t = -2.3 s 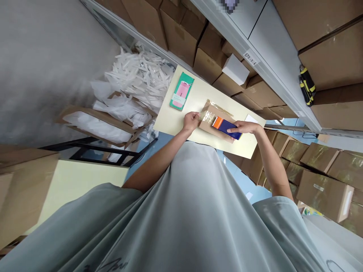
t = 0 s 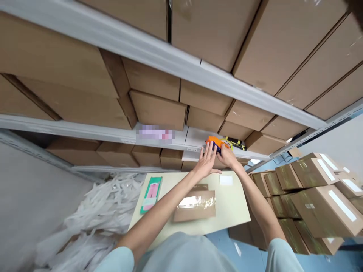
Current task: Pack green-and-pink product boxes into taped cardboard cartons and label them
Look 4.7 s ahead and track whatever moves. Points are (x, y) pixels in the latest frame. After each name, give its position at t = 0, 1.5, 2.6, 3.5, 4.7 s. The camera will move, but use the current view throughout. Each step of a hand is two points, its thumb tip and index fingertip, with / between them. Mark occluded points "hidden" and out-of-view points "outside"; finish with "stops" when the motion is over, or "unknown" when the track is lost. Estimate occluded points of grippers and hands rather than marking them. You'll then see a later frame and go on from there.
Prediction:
small brown cardboard carton: (195, 204) (198, 201) (194, 195) (194, 196) (195, 200)
orange and blue tape dispenser: (218, 144) (212, 139) stops
left hand: (223, 171)/(217, 145) (189, 201)/(186, 195) (170, 192)/(174, 189) (192, 203)/(196, 198) (181, 212)/(180, 195)
right hand: (218, 153)/(219, 147) (213, 193)/(218, 196) (217, 193)/(212, 193) (197, 198)/(195, 197) (204, 207)/(214, 194)

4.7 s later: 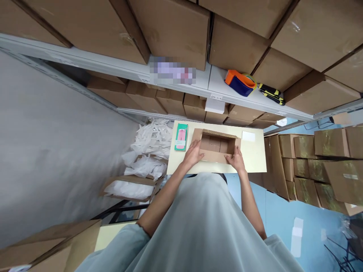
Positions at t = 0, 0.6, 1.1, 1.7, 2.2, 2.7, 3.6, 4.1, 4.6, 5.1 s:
small brown cardboard carton: (216, 147) (218, 144) (199, 159) (175, 201) outside outside outside outside outside outside
left hand: (204, 154)/(203, 141) (193, 145)/(188, 136) (171, 180)/(165, 172) (163, 224)/(155, 223) outside outside outside outside outside outside
right hand: (224, 154)/(234, 146) (239, 151)/(247, 148) (224, 154)/(226, 153) (185, 187)/(189, 180) outside/(109, 263) outside outside outside outside outside

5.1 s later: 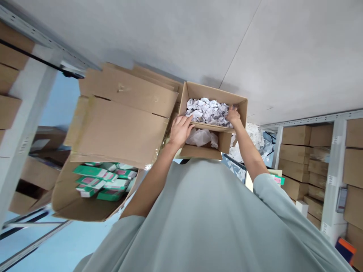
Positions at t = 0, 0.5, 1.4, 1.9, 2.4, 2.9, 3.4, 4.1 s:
small brown cardboard carton: (203, 141) (205, 140) (204, 143) (204, 143) (204, 142) (203, 143) (244, 183) (275, 223)
thin white packing sheet: (201, 138) (201, 138) (201, 138) (201, 138) (201, 138) (199, 140) (240, 176) (271, 217)
crumpled white paper wad: hidden hidden hidden hidden (211, 143) (210, 142) (245, 185) hidden
left hand: (194, 125)/(195, 116) (194, 125)/(195, 116) (189, 138)/(184, 123) (187, 144)/(182, 130) (185, 147)/(184, 135) (182, 147)/(185, 137) (226, 172)/(232, 165) (272, 205)/(275, 204)
right hand: (228, 115)/(232, 105) (228, 118)/(232, 114) (232, 126)/(232, 123) unknown

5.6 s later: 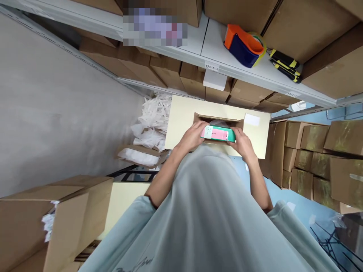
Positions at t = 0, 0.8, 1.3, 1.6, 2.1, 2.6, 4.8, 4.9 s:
small brown cardboard carton: (219, 128) (220, 125) (216, 134) (177, 158) (86, 250) (73, 259) (70, 257) (69, 257)
green-and-pink product box: (218, 134) (220, 124) (215, 135) (179, 158) (95, 244) (78, 256) outside outside
thin white packing sheet: (220, 123) (223, 132) (217, 143) (177, 171) (90, 264) (75, 271) hidden hidden
left hand: (201, 137)/(212, 125) (197, 125)/(195, 123) (191, 137)/(192, 137) (151, 173)/(153, 173) outside outside outside outside
right hand: (230, 141)/(228, 127) (240, 133)/(242, 135) (237, 138)/(238, 141) (200, 155)/(204, 156) (95, 230)/(115, 214) (78, 238)/(92, 227) unknown

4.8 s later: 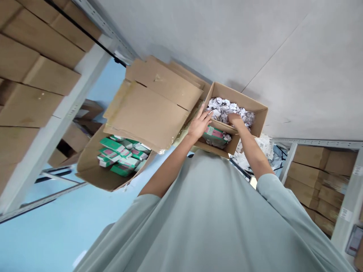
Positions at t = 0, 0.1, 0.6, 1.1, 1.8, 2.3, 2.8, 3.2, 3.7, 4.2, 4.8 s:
small brown cardboard carton: (217, 138) (218, 138) (216, 139) (214, 139) (215, 140) (213, 142) (215, 142) (249, 192) (278, 270) outside (277, 268)
green-and-pink product box: (214, 135) (214, 135) (214, 135) (214, 135) (214, 135) (214, 135) (213, 142) (241, 183) (269, 252) (269, 255) hidden
thin white packing sheet: hidden hidden hidden hidden hidden hidden (211, 147) (238, 188) (264, 254) (265, 257) hidden
crumpled white paper wad: hidden (236, 118) (217, 131) (211, 133) (211, 133) (211, 133) (212, 136) (248, 182) (277, 252) (275, 251) hidden
crumpled white paper wad: hidden hidden hidden hidden (231, 140) (219, 136) (221, 137) (246, 182) (268, 251) (268, 253) hidden
left hand: (210, 121)/(214, 113) (210, 121)/(214, 113) (210, 121)/(214, 113) (210, 122)/(213, 114) (209, 121)/(214, 114) (193, 126)/(194, 115) (192, 139)/(191, 143) (229, 171)/(224, 173) (267, 230)/(261, 227) (272, 242)/(272, 237) (268, 240)/(271, 235)

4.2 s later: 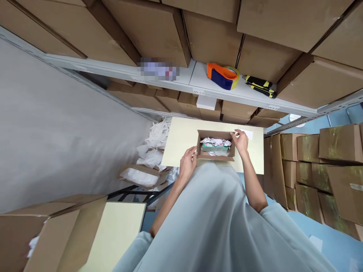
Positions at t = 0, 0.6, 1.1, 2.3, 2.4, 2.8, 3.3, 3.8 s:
orange and blue tape dispenser: (223, 76) (223, 76) (223, 76) (218, 75) (217, 74) (219, 129) (214, 139) (214, 147)
left hand: (197, 152)/(198, 146) (207, 145)/(204, 140) (207, 141)/(205, 136) (213, 96)/(219, 93) (213, 102)/(216, 98) (212, 143)/(212, 139) (204, 147)/(203, 139) (205, 144)/(206, 142)
right hand: (231, 131)/(234, 130) (229, 146)/(229, 143) (230, 143)/(229, 140) (222, 85)/(222, 78) (222, 88)/(223, 82) (215, 142)/(216, 134) (210, 149)/(209, 143) (217, 159)/(216, 152)

